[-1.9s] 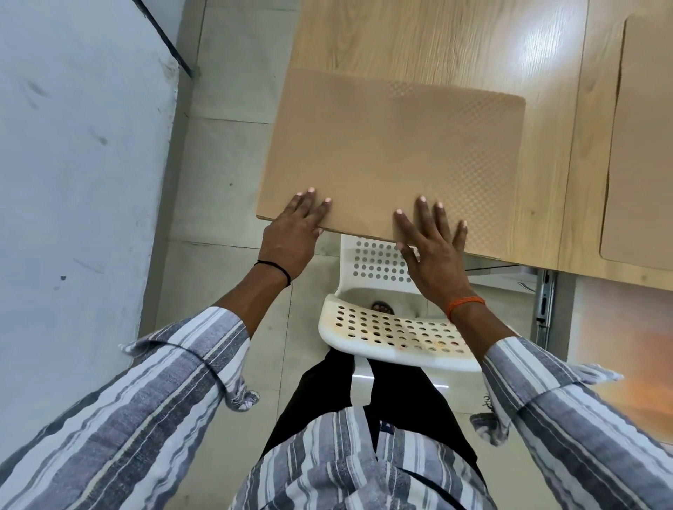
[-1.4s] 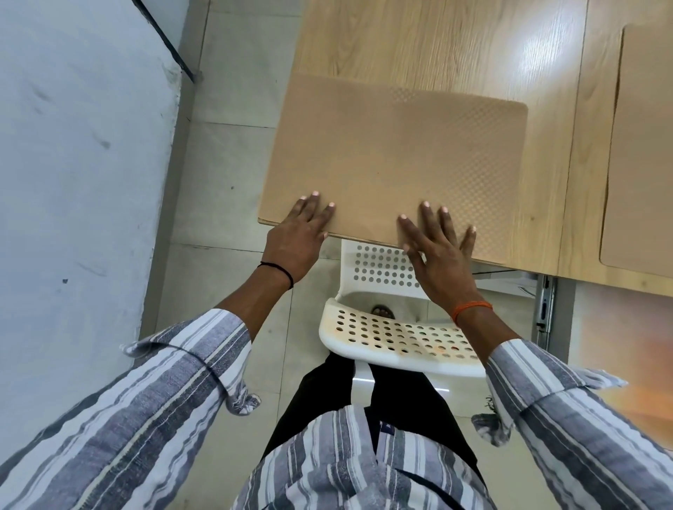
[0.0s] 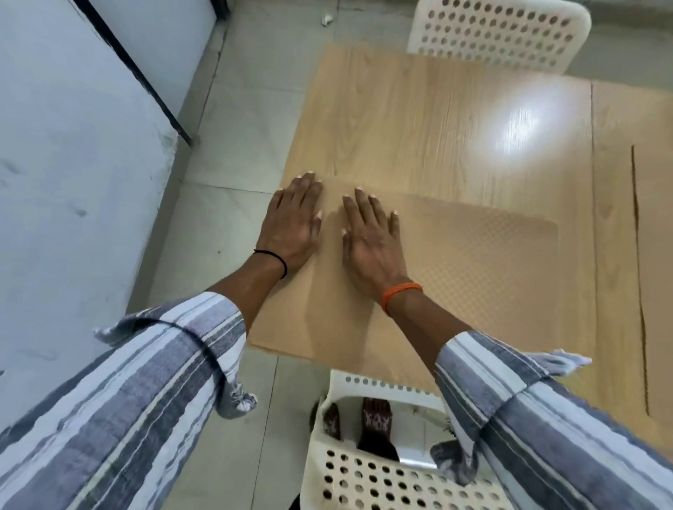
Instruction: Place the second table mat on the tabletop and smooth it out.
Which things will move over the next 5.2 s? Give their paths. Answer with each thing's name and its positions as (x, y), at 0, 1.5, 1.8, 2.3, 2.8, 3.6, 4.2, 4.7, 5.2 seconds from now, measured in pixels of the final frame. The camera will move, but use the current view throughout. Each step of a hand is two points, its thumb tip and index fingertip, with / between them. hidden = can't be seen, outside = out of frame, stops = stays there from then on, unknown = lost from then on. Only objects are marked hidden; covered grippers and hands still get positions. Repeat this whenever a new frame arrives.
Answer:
left hand: (317, 212)/(316, 184) (314, 207)/(313, 175) (317, 207)/(313, 177) (426, 252)/(424, 214) (428, 252)/(427, 213) (476, 352)/(469, 307) (348, 314)/(332, 272) (307, 304)/(296, 263) (327, 220)/(318, 186)
right hand: (348, 229)/(350, 195) (471, 233)/(502, 199) (482, 238)/(517, 206) (487, 237)/(518, 208) (500, 329)/(538, 295) (508, 350)/(535, 315) (495, 351)/(480, 308) (383, 318)/(397, 279) (384, 317)/(399, 277)

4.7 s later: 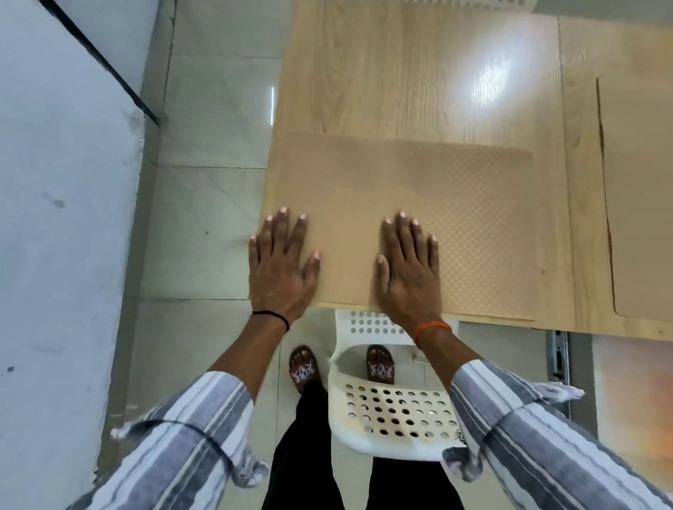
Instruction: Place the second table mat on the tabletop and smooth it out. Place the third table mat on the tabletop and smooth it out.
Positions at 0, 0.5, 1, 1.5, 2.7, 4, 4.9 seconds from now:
left hand: (313, 254)/(297, 218) (321, 174)/(308, 142) (311, 265)/(290, 229) (495, 262)/(484, 249) (633, 277)/(608, 267) (651, 246)/(645, 246) (651, 230)/(660, 234)
right hand: (384, 259)/(393, 221) (385, 258)/(395, 219) (384, 259)/(393, 220) (517, 276)/(512, 256) (626, 301)/(663, 295) outside outside

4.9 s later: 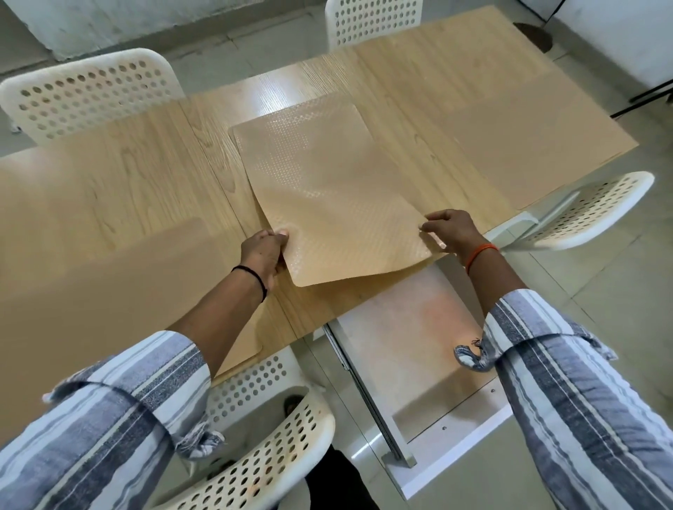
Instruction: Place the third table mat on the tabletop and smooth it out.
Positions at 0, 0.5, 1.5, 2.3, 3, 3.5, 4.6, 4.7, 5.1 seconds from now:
tan textured table mat: (331, 195) (331, 229) outside outside outside outside (86, 171) (88, 173) (89, 178)
left hand: (287, 236)/(287, 239) (271, 256)/(272, 254) outside outside outside outside (22, 117)/(22, 125) (27, 118)/(28, 126) (71, 116)/(93, 128)
right hand: (420, 226)/(422, 222) (396, 248)/(392, 231) outside outside outside outside (4, 139)/(17, 168) (1, 140)/(9, 171) (7, 149)/outside

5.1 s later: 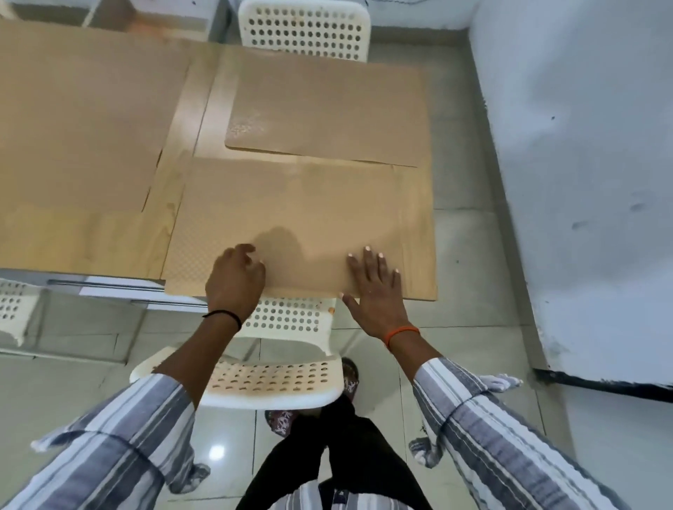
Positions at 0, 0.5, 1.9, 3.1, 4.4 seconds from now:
tan textured table mat: (289, 226) (322, 222) stops
left hand: (261, 260)/(254, 251) (303, 262)/(295, 230) (301, 265)/(290, 233) (289, 185)/(288, 157) (372, 269)/(373, 245)
right hand: (343, 291)/(354, 253) (374, 285)/(387, 250) (372, 285)/(383, 253) (338, 192)/(345, 167) (390, 271)/(408, 247)

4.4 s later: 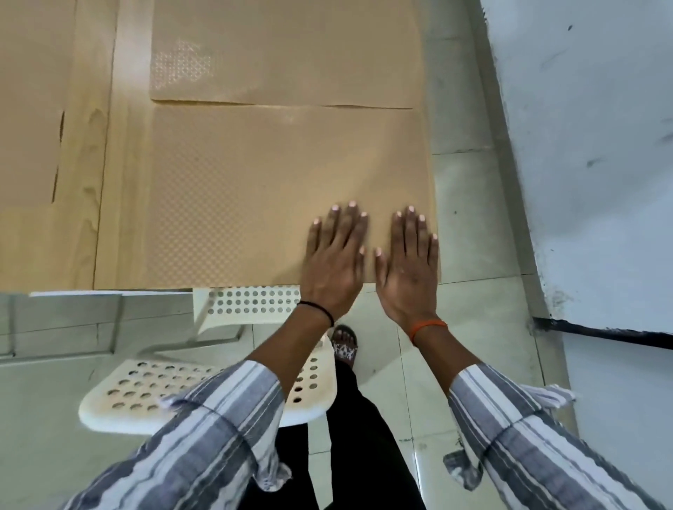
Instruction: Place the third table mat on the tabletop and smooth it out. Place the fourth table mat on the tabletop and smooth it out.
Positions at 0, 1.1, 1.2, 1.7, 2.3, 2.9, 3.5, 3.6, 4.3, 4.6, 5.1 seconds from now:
tan textured table mat: (26, 95) (26, 95) (26, 95) (26, 95) outside outside outside outside outside outside outside
left hand: (361, 250)/(360, 218) (246, 193)/(239, 164) (265, 184)/(267, 152) (65, 178)/(78, 178) outside outside outside outside outside outside outside
right hand: (383, 249)/(404, 217) (291, 217)/(300, 179) (292, 217)/(300, 178) (253, 210)/(264, 178) (2, 138)/(55, 116) outside outside outside outside outside outside

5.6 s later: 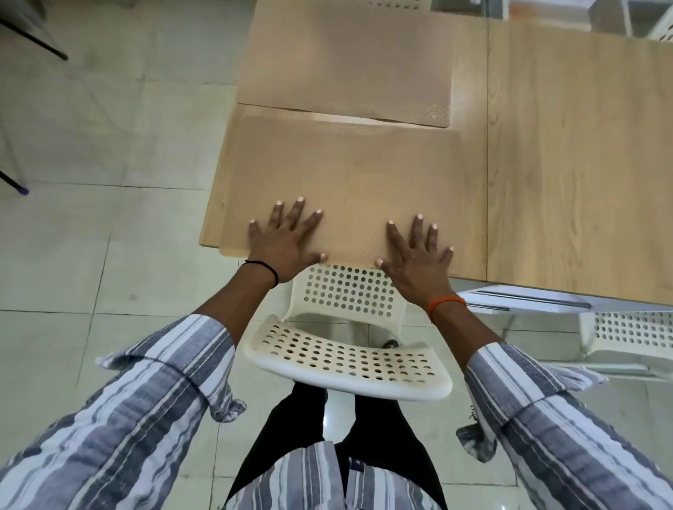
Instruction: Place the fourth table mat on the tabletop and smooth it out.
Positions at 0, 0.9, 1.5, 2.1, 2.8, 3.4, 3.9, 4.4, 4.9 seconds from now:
tan textured table mat: (345, 191) (334, 186) stops
left hand: (326, 254)/(318, 209) (312, 248)/(307, 201) (310, 210)/(301, 190) (314, 155)/(308, 125) (312, 158)/(308, 126) (312, 161)/(308, 130) (390, 230)/(385, 200) (283, 212)/(276, 182) (278, 212)/(268, 182)
right hand: (379, 259)/(394, 221) (364, 254)/(381, 217) (365, 234)/(380, 217) (323, 150)/(326, 123) (398, 156)/(423, 131) (405, 229)/(431, 203) (412, 229)/(431, 203) (412, 234)/(400, 192) (311, 201)/(324, 170)

